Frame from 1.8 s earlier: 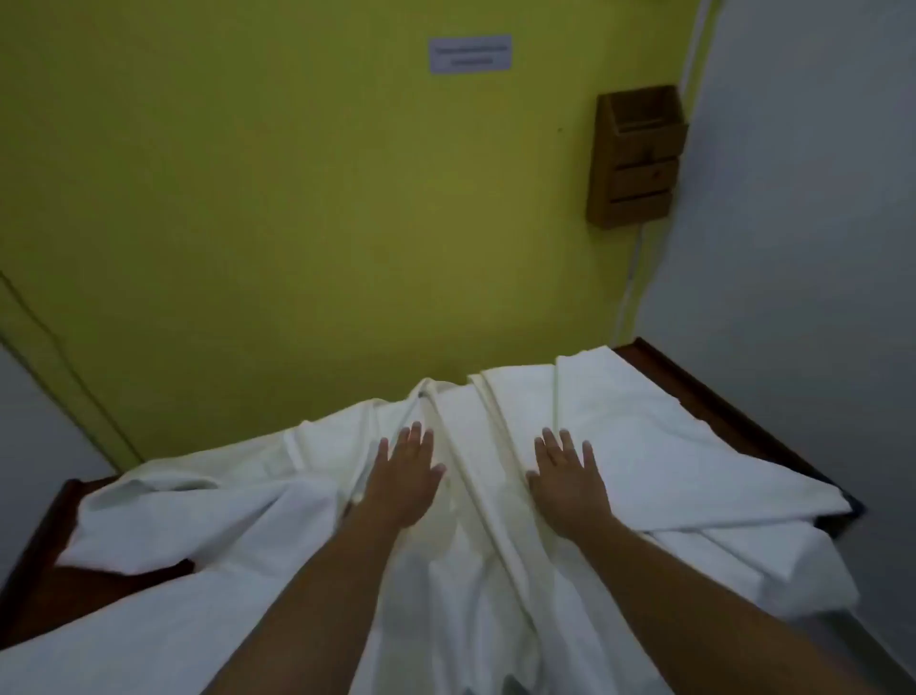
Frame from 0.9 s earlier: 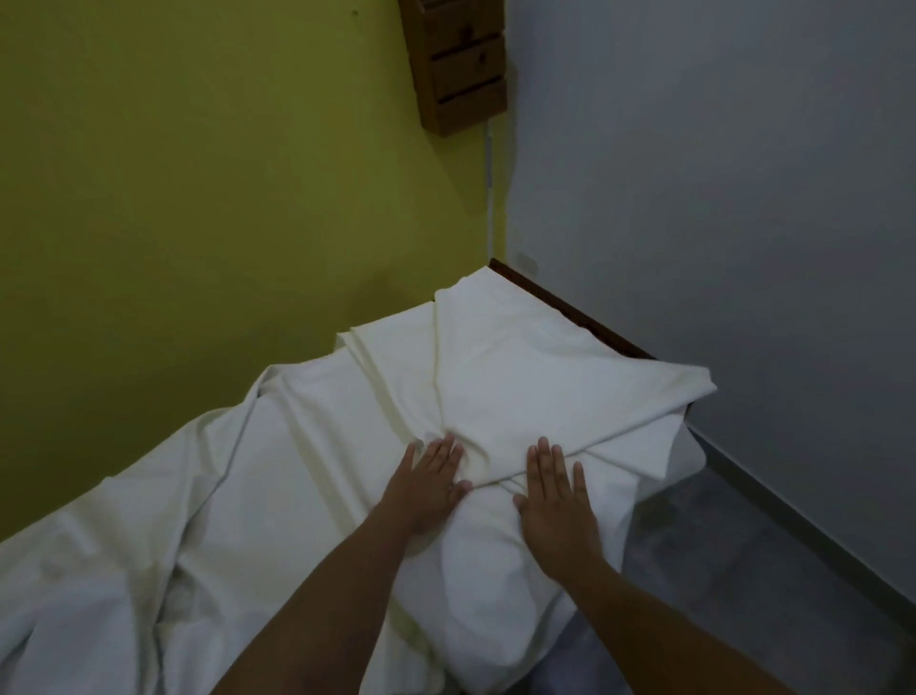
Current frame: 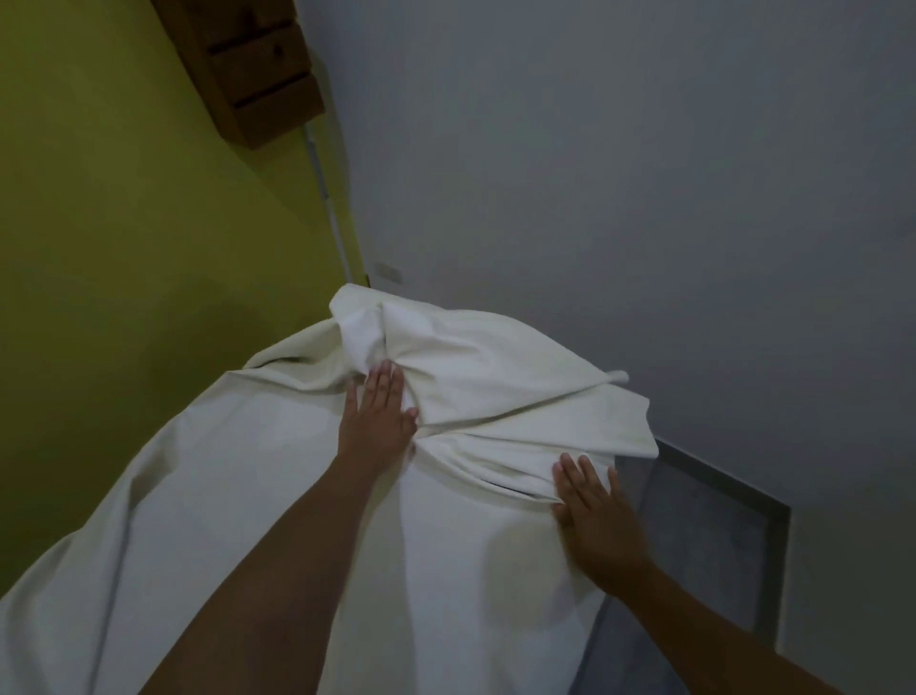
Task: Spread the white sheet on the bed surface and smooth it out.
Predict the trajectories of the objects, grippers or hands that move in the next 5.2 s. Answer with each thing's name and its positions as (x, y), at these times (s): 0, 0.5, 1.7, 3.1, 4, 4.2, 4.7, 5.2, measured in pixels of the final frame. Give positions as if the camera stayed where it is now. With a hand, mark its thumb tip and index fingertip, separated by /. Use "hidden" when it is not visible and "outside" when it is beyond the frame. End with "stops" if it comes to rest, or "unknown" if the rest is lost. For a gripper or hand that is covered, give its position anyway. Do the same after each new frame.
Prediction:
white sheet: (394, 523) (388, 506) (405, 466) (382, 465) (379, 448) (383, 460) (367, 453) (381, 470)
left hand: (414, 406)/(392, 368) (421, 387)/(404, 355) (428, 332)/(414, 300) (375, 287)/(364, 279) (357, 271)/(358, 286) (353, 291)/(347, 288) (332, 241)/(328, 244) (391, 312)/(366, 297)
right hand: (557, 492)/(560, 480) (476, 432)/(497, 396) (493, 387)/(502, 355) (455, 361)/(465, 337) stops

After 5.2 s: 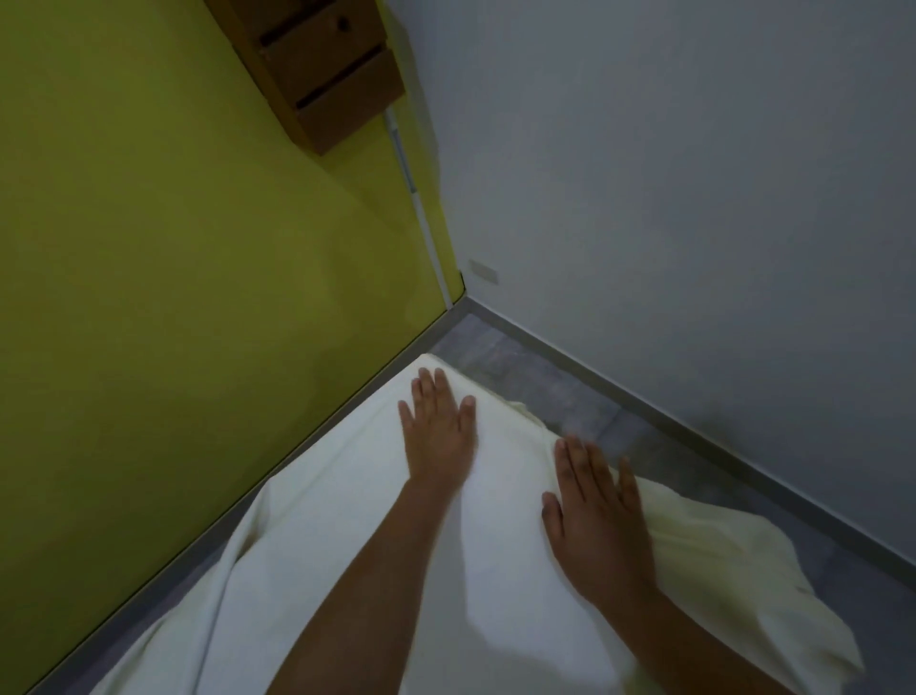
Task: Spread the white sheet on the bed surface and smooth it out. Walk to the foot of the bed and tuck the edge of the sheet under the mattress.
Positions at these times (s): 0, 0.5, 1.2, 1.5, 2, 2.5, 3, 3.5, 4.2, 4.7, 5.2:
white sheet: (451, 573) (372, 560) (385, 592) (372, 607) (378, 639) (399, 606) stops
left hand: (465, 398)/(434, 370) (544, 445)/(520, 401) (676, 540)/(639, 478) (674, 569)/(627, 503) (784, 651)/(723, 569) (871, 522)/(801, 473) (702, 409)/(654, 391) (618, 328)/(581, 328) (421, 297)/(391, 310) (290, 337)/(266, 359) (197, 432)/(177, 470)
right hand: (554, 495)/(569, 453) (660, 534)/(672, 500) (780, 589)/(762, 538) (841, 603)/(823, 567) outside outside (783, 390)/(760, 366) (672, 300)/(652, 291) (454, 266)/(439, 263) (315, 295)/(302, 297) (208, 385)/(193, 399)

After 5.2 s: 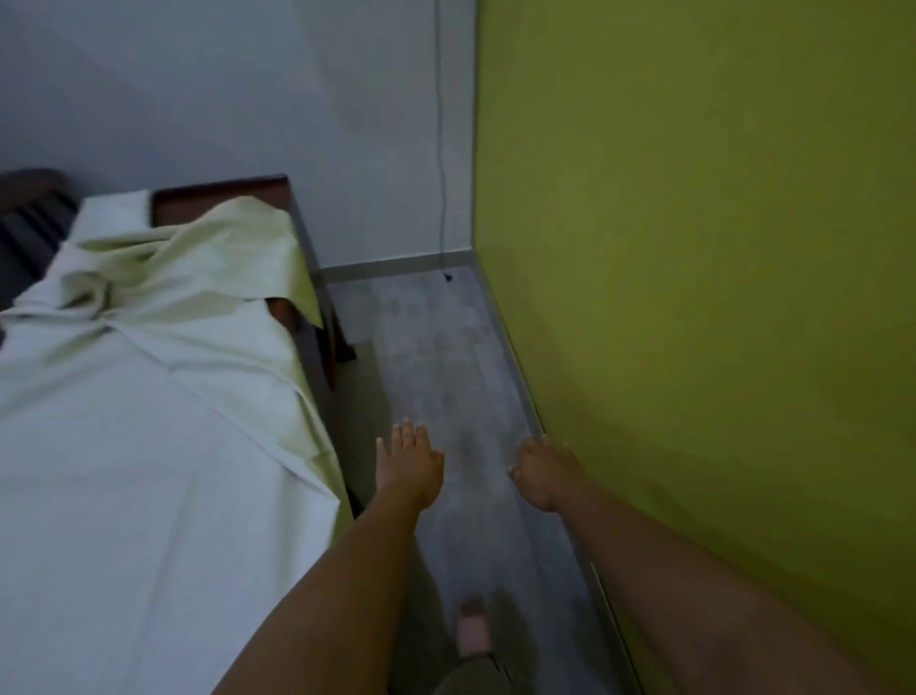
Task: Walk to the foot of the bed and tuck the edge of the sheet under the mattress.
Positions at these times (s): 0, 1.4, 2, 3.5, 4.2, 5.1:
white sheet: (150, 451) (129, 359) (79, 357) (165, 298) (167, 272) (136, 294)
left hand: (436, 445)/(418, 420) (233, 231)/(202, 227) (141, 258)/(106, 267) (180, 218)/(142, 223) (196, 212)/(166, 211) (145, 196)/(111, 202)
right hand: (512, 464)/(520, 442) (304, 225)/(297, 220) (201, 243)/(210, 228) (224, 197)/(221, 191) (262, 184)/(262, 170) (207, 188)/(200, 180)

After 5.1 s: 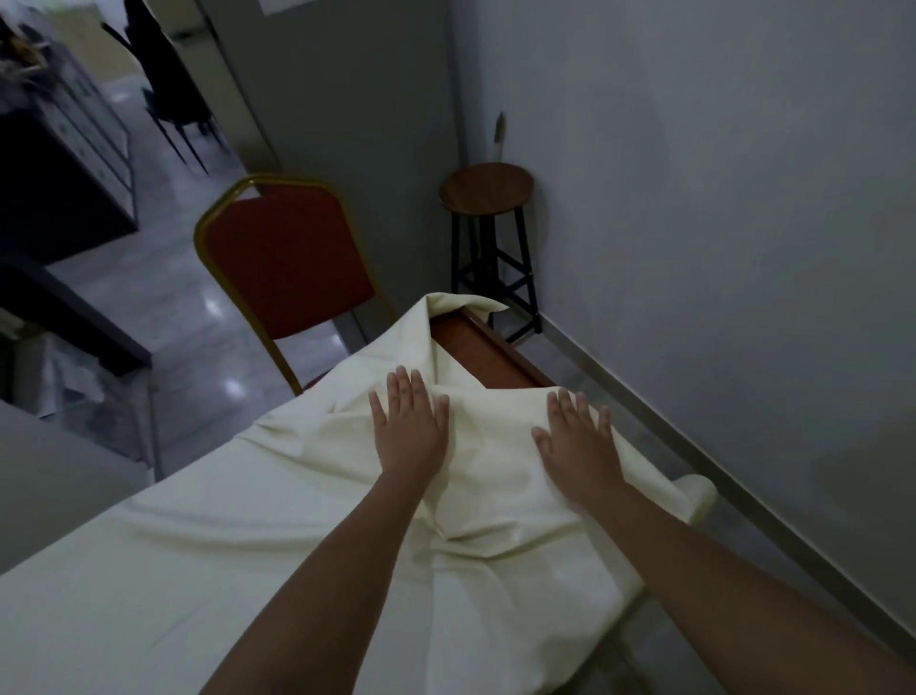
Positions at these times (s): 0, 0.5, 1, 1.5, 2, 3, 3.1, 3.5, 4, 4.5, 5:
white sheet: (301, 523) (346, 445) (357, 427) (446, 448) (436, 469) (449, 469) (457, 466) (458, 460) (381, 428) (428, 462) (437, 512)
left hand: (439, 396)/(408, 370) (477, 354)/(450, 332) (459, 329)/(423, 313) (462, 273)/(445, 255) (469, 336)/(459, 310) (516, 327)/(507, 302) (521, 320)/(512, 295) (552, 306)/(538, 279) (528, 319)/(511, 295) (496, 319)/(481, 295) (523, 348)/(502, 322)
right hand: (539, 425)/(554, 390) (552, 419)/(566, 406) (544, 408)/(569, 386) (570, 390)/(583, 395) (568, 399)/(588, 387) (566, 403)/(582, 405) (575, 401)/(591, 407) (618, 421)/(639, 433) (567, 412)/(593, 403) (569, 412)/(592, 393) (638, 463)/(650, 444)

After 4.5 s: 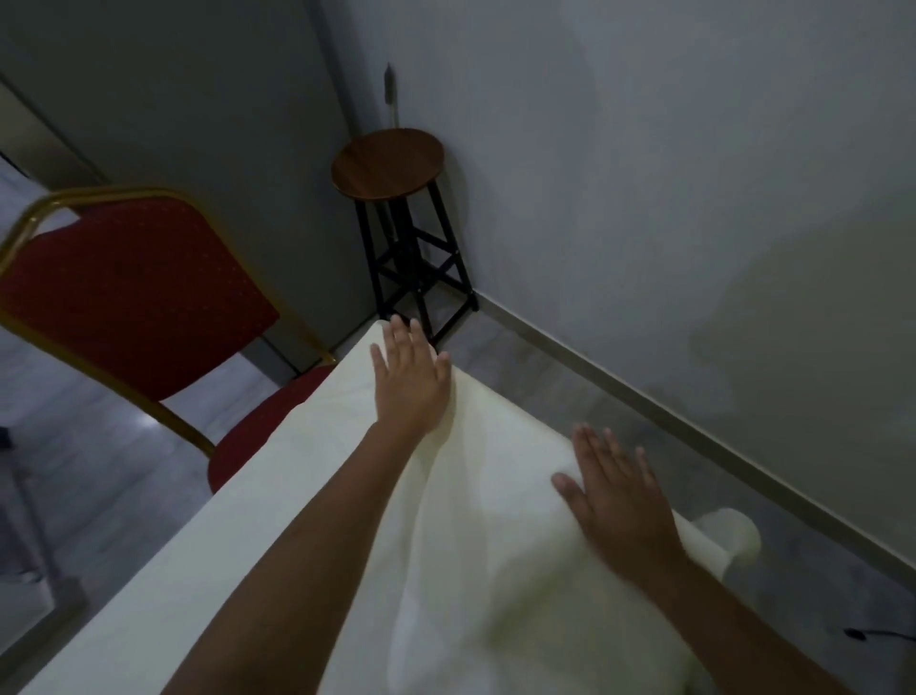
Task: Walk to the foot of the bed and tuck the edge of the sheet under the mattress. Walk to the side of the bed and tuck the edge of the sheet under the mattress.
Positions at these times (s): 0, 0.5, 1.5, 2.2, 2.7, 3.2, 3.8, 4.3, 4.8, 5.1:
white sheet: (394, 573) (419, 635) outside outside outside (385, 654) (424, 549) (387, 613) (424, 554) (432, 543)
left hand: (440, 351)/(413, 321) (481, 382)/(447, 348) (560, 483)/(503, 468) (577, 564)/(536, 617) (580, 575)/(547, 643) (576, 572)/(583, 667) (625, 497)/(645, 576) (561, 561)/(579, 647) (593, 488)/(609, 563) (612, 469)/(633, 535)
right hand: (560, 468)/(575, 425) (653, 516)/(656, 477) (682, 545)/(642, 488) (599, 442)/(551, 431) (517, 453)/(472, 454) (446, 413)/(396, 420) (474, 353)/(434, 366) (444, 436)/(396, 453) (480, 381)/(429, 401) (487, 366)/(441, 384)

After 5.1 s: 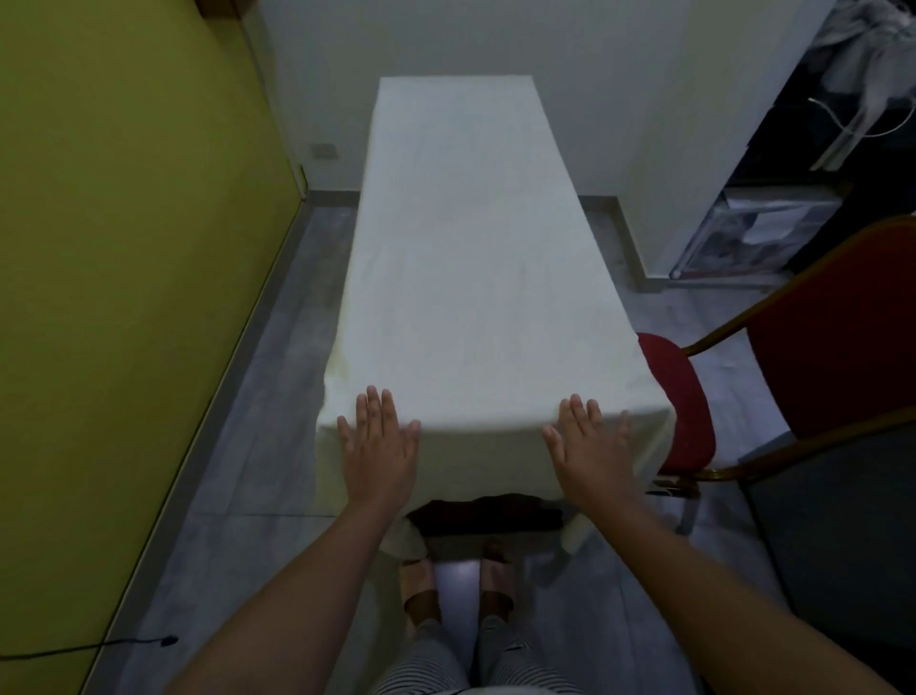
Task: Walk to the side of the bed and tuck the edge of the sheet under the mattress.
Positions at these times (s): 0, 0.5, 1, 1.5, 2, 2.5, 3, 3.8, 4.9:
white sheet: (472, 265) (488, 259) (496, 262) (500, 267) (490, 271) (477, 278) (470, 286) (463, 270) (467, 287)
left hand: (411, 422)/(379, 391) (502, 383)/(476, 356) (667, 392)/(659, 364) (666, 394)/(656, 367) (665, 395)/(658, 368) (664, 393)/(659, 367) (661, 398)/(661, 373) (367, 398)/(360, 366) (318, 474)/(310, 490)
right hand: (550, 427)/(567, 398) (617, 463)/(616, 437) (630, 446)/(676, 436) (664, 513)/(655, 509) (649, 442)/(648, 448) (652, 453)/(645, 461) (646, 462)/(638, 472) (615, 415)/(603, 406) (449, 407)/(446, 402)

